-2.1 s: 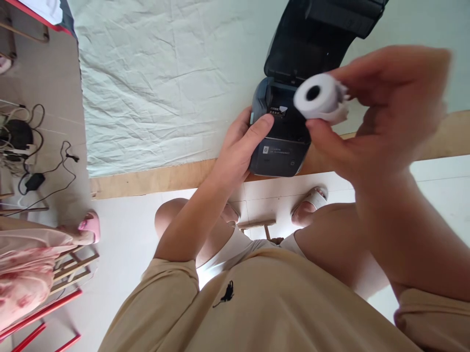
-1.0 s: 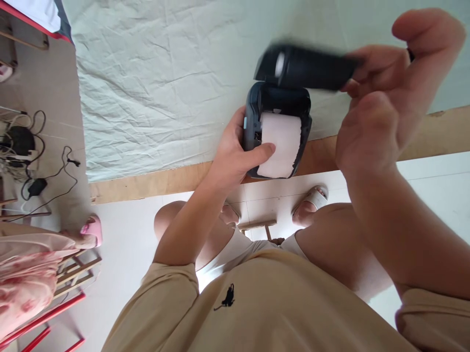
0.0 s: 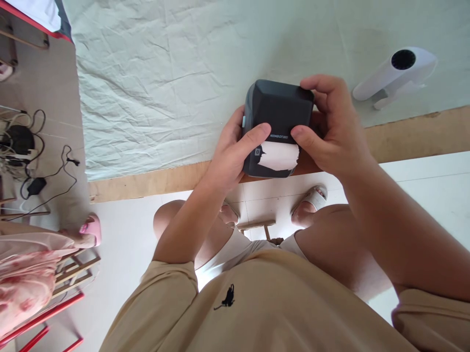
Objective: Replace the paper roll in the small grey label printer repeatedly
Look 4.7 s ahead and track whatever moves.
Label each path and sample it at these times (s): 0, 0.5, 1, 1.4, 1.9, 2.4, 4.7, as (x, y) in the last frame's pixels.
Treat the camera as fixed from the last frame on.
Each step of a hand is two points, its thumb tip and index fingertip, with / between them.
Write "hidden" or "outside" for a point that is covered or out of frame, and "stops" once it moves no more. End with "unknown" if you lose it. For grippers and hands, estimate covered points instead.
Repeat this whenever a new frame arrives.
left hand: (280, 100)/(273, 113) (276, 111)/(268, 116) (268, 113)/(269, 121) (262, 116)/(270, 121) (250, 136)/(252, 113) (274, 116)/(274, 118) (235, 105)/(258, 124)
right hand: (290, 134)/(295, 90) (291, 133)/(294, 91) (292, 132)/(297, 90) (289, 130)/(295, 89) (286, 143)/(289, 86) (289, 137)/(288, 92) (336, 86)/(326, 86)

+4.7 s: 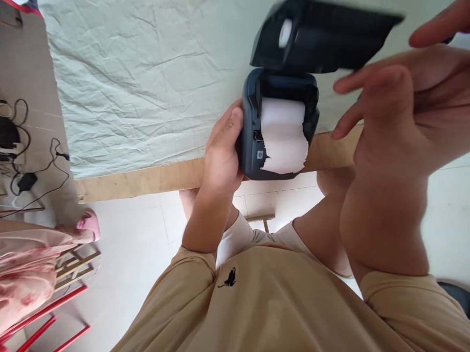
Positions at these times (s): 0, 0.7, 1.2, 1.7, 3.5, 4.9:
white paper roll with narrow core: (283, 122) (407, 67) (357, 86) (344, 87) stops
white paper roll with wide black core: (418, 55) (418, 55) (418, 55) (428, 46) hidden hidden
left hand: (236, 91)/(262, 115) (253, 102)/(275, 118) (256, 102)/(271, 117) (245, 99)/(269, 112) (246, 95)/(272, 112) (288, 133)/(269, 113)
right hand: (368, 65)/(349, 68) (365, 76)/(355, 35) (313, 102)/(341, 79) (381, 82)/(435, 30) unknown

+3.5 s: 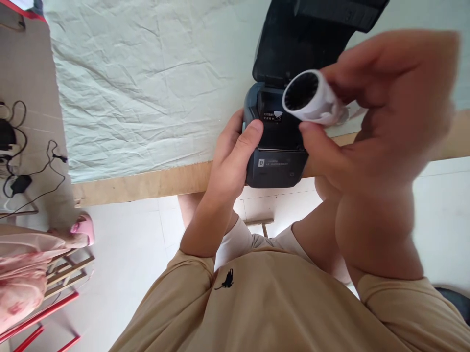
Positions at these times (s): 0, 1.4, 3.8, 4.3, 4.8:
left hand: (247, 105)/(272, 120) (288, 141)/(269, 120) (215, 103)/(269, 114) stops

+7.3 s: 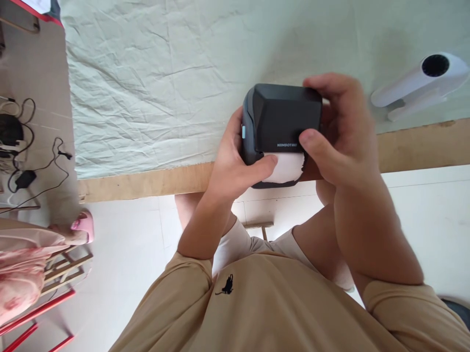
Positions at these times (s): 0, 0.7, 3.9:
white paper roll with wide black core: (417, 79) (417, 79) (310, 108)
left hand: (280, 150)/(266, 114) (242, 106)/(275, 95) (263, 116)/(271, 125)

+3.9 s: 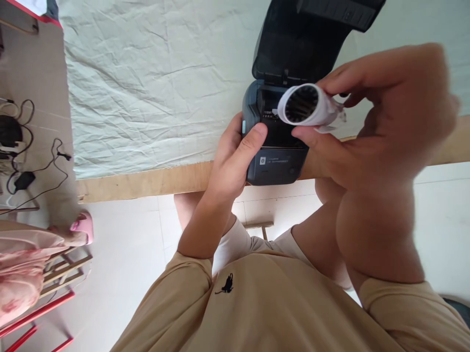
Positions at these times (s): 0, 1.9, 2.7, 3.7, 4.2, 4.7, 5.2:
left hand: (262, 113)/(270, 123) (275, 156)/(264, 114) (267, 124)/(272, 119) (271, 129)/(273, 118) (265, 128)/(270, 118) (272, 132)/(275, 116) (217, 109)/(257, 130)

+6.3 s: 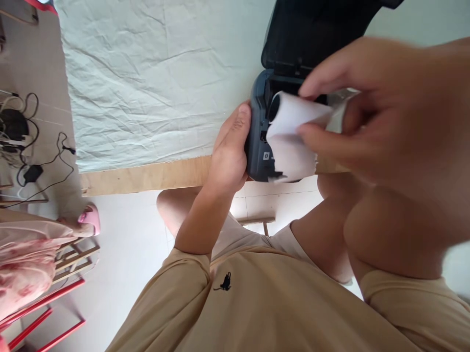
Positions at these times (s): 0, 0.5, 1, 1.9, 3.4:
white paper roll with narrow core: (355, 89) (355, 89) (355, 89) (387, 75) hidden
white paper roll with wide black core: (297, 119) (338, 101) (403, 73) hidden hidden
left hand: (249, 76)/(270, 110) (250, 91)/(270, 110) (247, 91)/(272, 110) (262, 84)/(280, 105) (295, 137)/(277, 111)

